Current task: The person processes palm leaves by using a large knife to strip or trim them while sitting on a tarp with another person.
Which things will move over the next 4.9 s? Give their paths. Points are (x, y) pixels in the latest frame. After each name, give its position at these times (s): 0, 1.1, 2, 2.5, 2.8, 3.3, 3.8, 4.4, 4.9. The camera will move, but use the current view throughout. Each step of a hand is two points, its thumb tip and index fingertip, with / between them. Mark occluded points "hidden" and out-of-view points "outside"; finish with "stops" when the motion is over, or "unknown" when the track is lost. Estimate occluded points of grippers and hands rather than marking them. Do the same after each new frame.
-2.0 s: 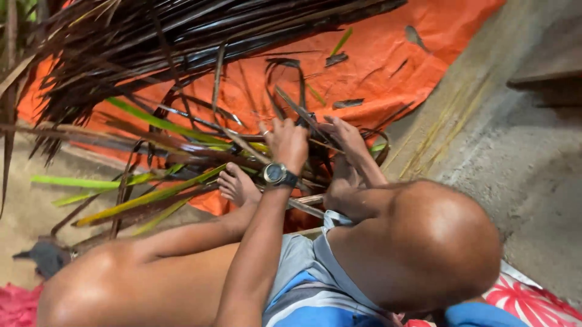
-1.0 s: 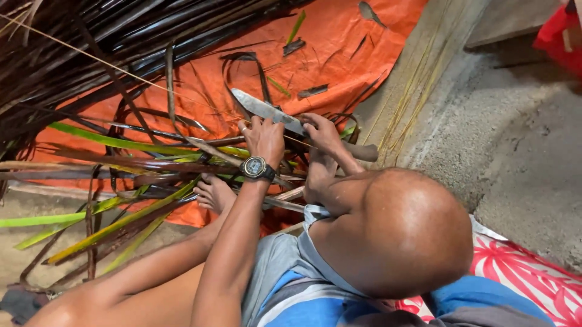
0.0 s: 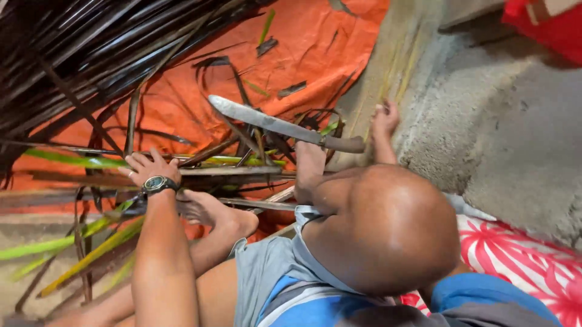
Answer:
machete with dark handle: (286, 128) (294, 131) (298, 134) (286, 128) (288, 125) (276, 119) (284, 123) (284, 116) (320, 61)
long brown palm leaf: hidden hidden (131, 114) (169, 42) (209, 41) (243, 58) (238, 66) (235, 42) (233, 30)
left hand: (177, 158)/(151, 149) (196, 70)/(197, 72) (204, 97)/(189, 92) (210, 95)/(208, 82) (234, 106)/(234, 92) (254, 127)/(256, 123) (245, 131)/(255, 127) (241, 124)/(244, 124) (246, 117)/(249, 110)
right hand: (379, 105)/(385, 97) (302, 127)/(303, 122) (306, 102)/(297, 102) (275, 131)/(274, 121) (266, 146)/(262, 142) (266, 121)/(262, 120) (289, 131)/(290, 120) (287, 130)/(295, 128) (322, 100)/(318, 95)

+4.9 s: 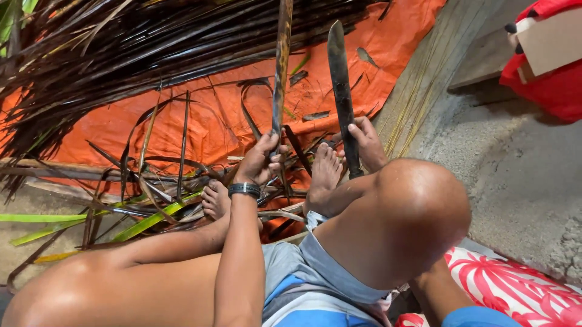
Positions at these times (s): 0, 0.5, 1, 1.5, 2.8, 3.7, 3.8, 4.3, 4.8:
machete with dark handle: (344, 104) (287, 117) (272, 120) (268, 114) (296, 93) (347, 78) (344, 83) (317, 83) (298, 99)
long brown palm leaf: (281, 68) (267, 56) (293, 65) (292, 63) (318, 61) (331, 77) (331, 79) (326, 82) (325, 85)
left hand: (277, 137)/(281, 132) (276, 125)/(281, 125) (272, 139)/(279, 138) (272, 126)/(275, 123) (276, 119)/(287, 116) (265, 141)/(271, 141) (276, 147)/(275, 138) (289, 128)/(291, 124) (292, 121)/(296, 116)
right hand: (346, 130)/(343, 126) (302, 129)/(294, 113) (293, 134)/(280, 106) (291, 128)/(279, 105) (310, 104)/(299, 85) (346, 76)/(346, 48) (347, 74)/(340, 55) (325, 96)/(320, 73) (316, 120)/(307, 98)

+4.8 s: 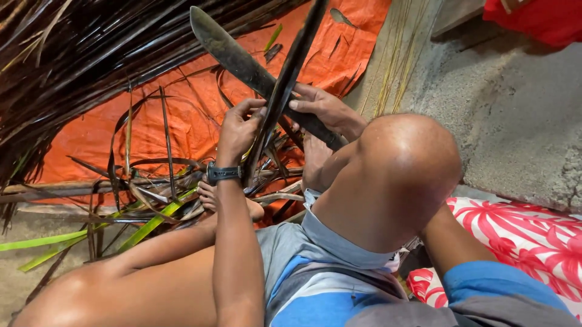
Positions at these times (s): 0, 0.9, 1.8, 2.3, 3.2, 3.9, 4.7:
machete with dark handle: (266, 85) (284, 70) (275, 74) (331, 55) (345, 58) (328, 71) (343, 65)
long brown palm leaf: (292, 65) (310, 54) (314, 54) (298, 60) (271, 60) (293, 81) (253, 64)
left hand: (264, 110)/(268, 104) (257, 114)/(260, 108) (248, 112)/(250, 105) (229, 114)/(225, 119) (203, 135)/(204, 138) (249, 117)/(247, 121) (186, 135)/(193, 138)
right hand: (289, 105)/(276, 83) (300, 93)/(292, 68) (294, 95)/(285, 67) (333, 59)/(328, 30) (343, 53)/(342, 24) (323, 68)/(318, 37) (342, 51)/(339, 27)

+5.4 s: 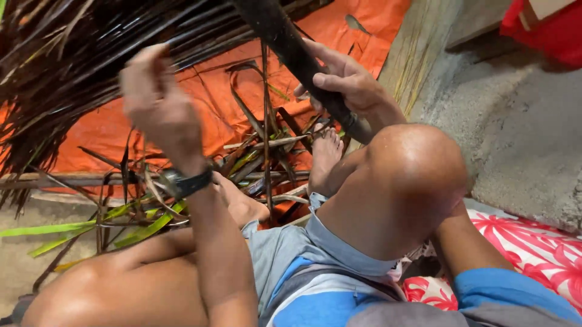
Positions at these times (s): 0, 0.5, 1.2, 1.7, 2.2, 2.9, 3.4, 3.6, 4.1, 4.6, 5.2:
machete with dark handle: (296, 56) (353, 23) (274, 93) (299, 36) (277, 115) (272, 121) (283, 75) (298, 54) (296, 67) (265, 108) (284, 81)
long brown palm leaf: (205, 27) (278, 69) (292, 15) outside outside (272, 43) (276, 48) (277, 58) (265, 65) (264, 69) (258, 80)
left hand: (161, 61)/(164, 47) (224, 119)/(228, 113) (277, 115)/(273, 104) (268, 122)/(283, 122) (257, 118)/(271, 118) (263, 132)/(270, 126) (263, 118)/(270, 105) (260, 120)/(269, 106) (262, 120)/(260, 99) (258, 135)/(249, 103) (258, 117)/(251, 104)
right hand: (317, 83)/(297, 41) (353, 32)/(343, 18) (285, 95)/(268, 76) (298, 35)/(293, 27) (273, 111)/(254, 93) (286, 121)/(261, 100) (295, 86)/(278, 58) (302, 61)/(287, 30) (296, 70)/(282, 31) (281, 112)/(259, 86) (282, 90)/(263, 59)

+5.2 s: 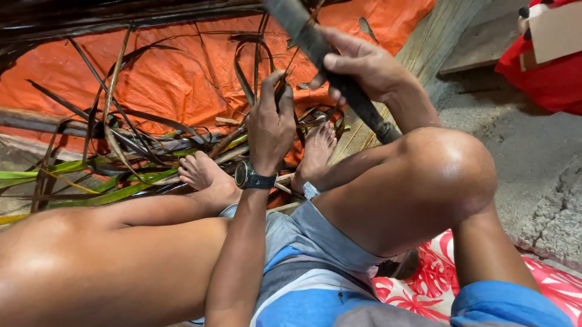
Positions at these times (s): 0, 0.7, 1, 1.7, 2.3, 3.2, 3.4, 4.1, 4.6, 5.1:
machete with dark handle: (325, 59) (352, 45) (371, 42) (352, 61) (360, 66) (315, 84) (334, 58) (398, 36) (367, 36) (403, 25)
long brown palm leaf: (298, 51) (311, 41) (316, 40) (310, 54) (318, 57) (320, 48) (333, 34) (332, 51) (331, 47) (342, 43)
left hand: (288, 90)/(283, 74) (276, 103)/(284, 75) (270, 107)/(279, 80) (295, 99)/(300, 96) (296, 103)/(299, 95) (291, 101)/(298, 104) (290, 106)/(297, 110) (280, 109)/(287, 114) (283, 112)/(291, 115) (280, 118)/(287, 125)
right hand: (326, 66)/(305, 31) (350, 43)/(339, 2) (364, 26)/outside (351, 54)/(338, 17) (355, 58)/(343, 34) (331, 96)/(306, 66) (349, 77)/(329, 38) (398, 18)/outside (376, 50)/(360, 6) (407, 23)/outside

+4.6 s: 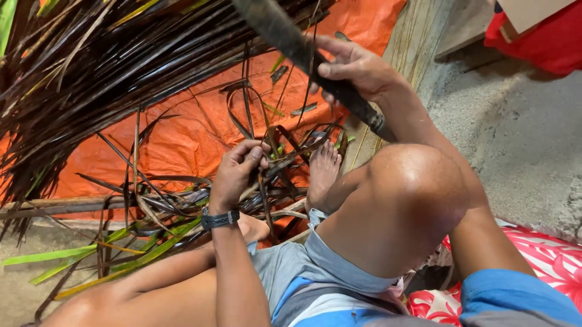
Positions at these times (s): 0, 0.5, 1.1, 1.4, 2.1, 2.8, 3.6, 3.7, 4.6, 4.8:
machete with dark handle: (312, 64) (342, 44) (330, 64) (279, 98) (278, 125) (330, 64) (281, 114) (291, 91) (290, 95) (323, 70)
long brown palm leaf: (288, 80) (298, 73) (285, 74) (285, 59) (296, 66) (291, 78) (298, 58) (299, 55) (303, 58) (291, 86)
left hand: (260, 149)/(269, 150) (261, 155)/(269, 159) (259, 133)/(266, 131) (255, 127)/(266, 124) (257, 132)/(267, 136) (250, 143)/(257, 144) (255, 128)/(262, 122) (253, 129)/(259, 123) (258, 135)/(261, 128) (256, 138)/(263, 133)
right hand: (321, 75)/(300, 38) (341, 43)/(326, 1) (327, 63)/(316, 23) (296, 111)/(274, 80) (292, 132)/(270, 103) (332, 70)/(322, 29) (293, 124)/(275, 93) (304, 105)/(289, 70) (304, 113)/(285, 83) (329, 80)/(314, 42)

